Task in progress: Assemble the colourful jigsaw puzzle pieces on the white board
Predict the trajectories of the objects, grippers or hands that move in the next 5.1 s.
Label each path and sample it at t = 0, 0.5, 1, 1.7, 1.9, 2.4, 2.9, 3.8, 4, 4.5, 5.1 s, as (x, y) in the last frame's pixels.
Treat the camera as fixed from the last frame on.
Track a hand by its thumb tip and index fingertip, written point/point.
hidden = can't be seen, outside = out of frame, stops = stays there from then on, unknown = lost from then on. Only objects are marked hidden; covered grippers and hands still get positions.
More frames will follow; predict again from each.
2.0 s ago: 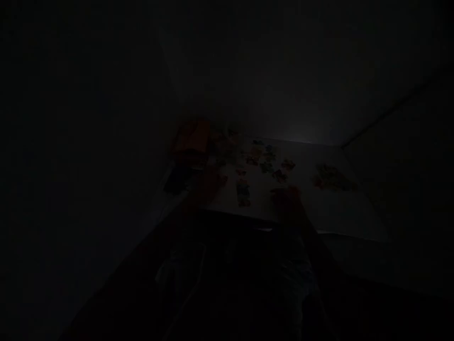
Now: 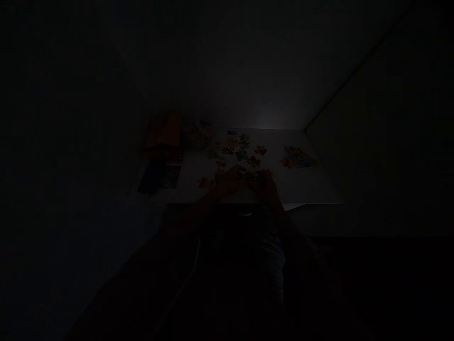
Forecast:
teal edge puzzle piece: (241, 155) (241, 155) (241, 155) (241, 155) (241, 155) (244, 155) (244, 157) (252, 147) (243, 173) (237, 185) (233, 185)
left hand: (243, 178)/(244, 172) (215, 180)/(217, 176) (198, 176)/(200, 170) (204, 183)/(205, 160) (205, 182)/(202, 160) stops
right hand: (246, 179)/(250, 173) (246, 181)/(247, 171) (242, 183)/(239, 173) (248, 174)/(250, 167) (245, 164)/(248, 157) (243, 162)/(243, 152) (242, 161)/(247, 157) (260, 150)/(263, 137) (245, 168)/(246, 163) (240, 184)/(236, 178) (237, 184)/(235, 178)

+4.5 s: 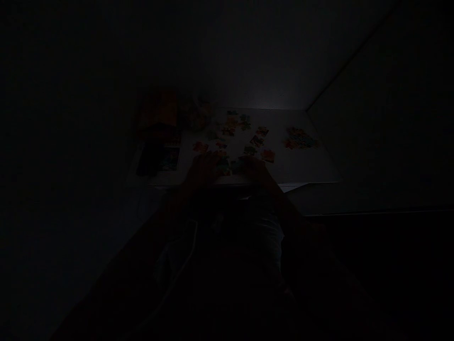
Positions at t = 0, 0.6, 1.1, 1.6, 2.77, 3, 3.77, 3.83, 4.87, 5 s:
teal edge puzzle piece: (238, 167) (234, 167) (232, 168) (229, 168) stops
left hand: (219, 171)/(222, 157) (218, 170)/(221, 156) (222, 167)/(221, 154) (216, 166)/(216, 153) (217, 167)/(213, 152) (217, 166)/(212, 149) (205, 148)/(193, 134) (203, 148)/(194, 137) unknown
right hand: (241, 165)/(237, 160) (238, 166)/(236, 160) (236, 168)/(234, 162) (234, 167)/(235, 164) (263, 158)/(270, 155) (262, 159)/(270, 153) (263, 158)/(269, 151) stops

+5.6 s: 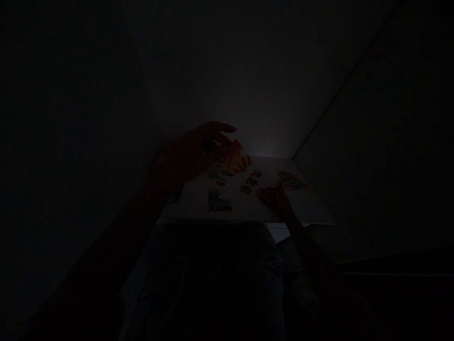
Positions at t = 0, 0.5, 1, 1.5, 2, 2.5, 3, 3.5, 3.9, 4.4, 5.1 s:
orange striped puzzle piece: (234, 159) (225, 174) (214, 196) (216, 193) (202, 187) (206, 185) stops
light green puzzle piece: (214, 175) (214, 175) (214, 175) (214, 175) (214, 175) (214, 175) (215, 174) (217, 174) (223, 171) (259, 165) (253, 173)
left hand: (232, 147)/(227, 134) (224, 169)/(220, 165) (210, 201)/(210, 189) (210, 197)/(214, 192) (209, 202)/(209, 185) stops
right hand: (260, 196)/(261, 192) (260, 196)/(264, 191) (259, 196)/(265, 192) (258, 197)/(264, 193) (258, 195)/(264, 194) (234, 188)/(234, 182) (210, 180)/(214, 173) (211, 177)/(217, 172) (218, 169)/(227, 166) (258, 181)/(274, 152) (251, 173)/(253, 164)

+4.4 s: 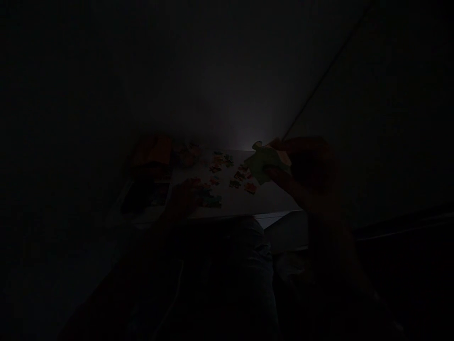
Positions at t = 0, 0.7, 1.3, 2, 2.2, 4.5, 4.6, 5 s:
light green puzzle piece: (264, 163) (241, 168) (226, 175) stops
yellow and green puzzle piece: (218, 161) (218, 161) (218, 161) (218, 161) (218, 161) (218, 161) (233, 168) (232, 165)
right hand: (260, 179)/(277, 149) (240, 169)/(241, 159) (225, 166)/(231, 163) (229, 168)/(231, 163) (228, 162)/(230, 155) (235, 172)/(236, 168) (231, 168)/(235, 165) (225, 165)/(232, 161)

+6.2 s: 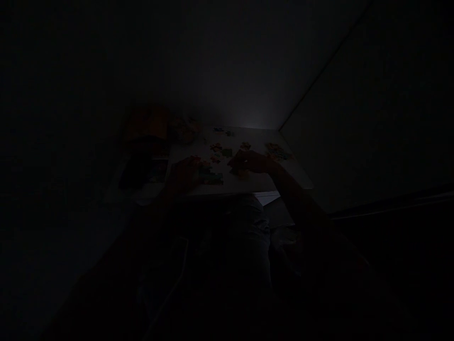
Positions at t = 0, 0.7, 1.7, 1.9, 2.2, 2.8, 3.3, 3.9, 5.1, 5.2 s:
yellow and green puzzle piece: (235, 164) (230, 177) (242, 174) (242, 174) (242, 174) (239, 178) (236, 179) stops
left hand: (201, 177)/(202, 162) (201, 177)/(201, 161) (202, 179)/(200, 160) (203, 179)/(201, 160) (203, 179)/(202, 159) (204, 180)/(201, 159) (201, 178)/(199, 160) (201, 172)/(195, 158) stops
right hand: (229, 165)/(229, 168) (228, 182)/(229, 174) (223, 194)/(220, 181) (224, 194)/(222, 181) (242, 178)/(245, 169) (237, 183)/(239, 174) (236, 189)/(231, 180) (235, 189)/(228, 180) (203, 150)/(204, 144) (207, 151)/(208, 145)

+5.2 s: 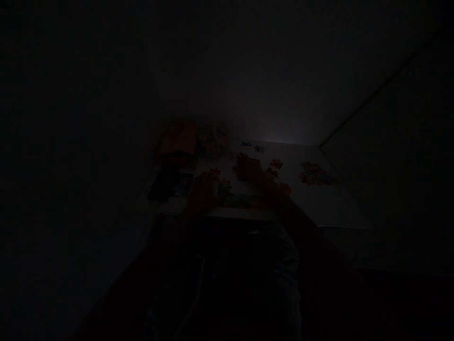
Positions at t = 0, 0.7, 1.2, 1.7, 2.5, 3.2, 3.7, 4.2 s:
blue-green puzzle piece: (259, 149) (259, 149) (259, 149) (259, 149) (259, 149) (262, 155) (264, 159) (265, 148)
right hand: (233, 166)/(235, 159) (232, 160)/(232, 153) (212, 164)/(218, 149) (188, 155)/(197, 149) (239, 161)/(237, 155) (257, 160)/(256, 155) (261, 162)/(263, 159) (269, 146)/(272, 143)

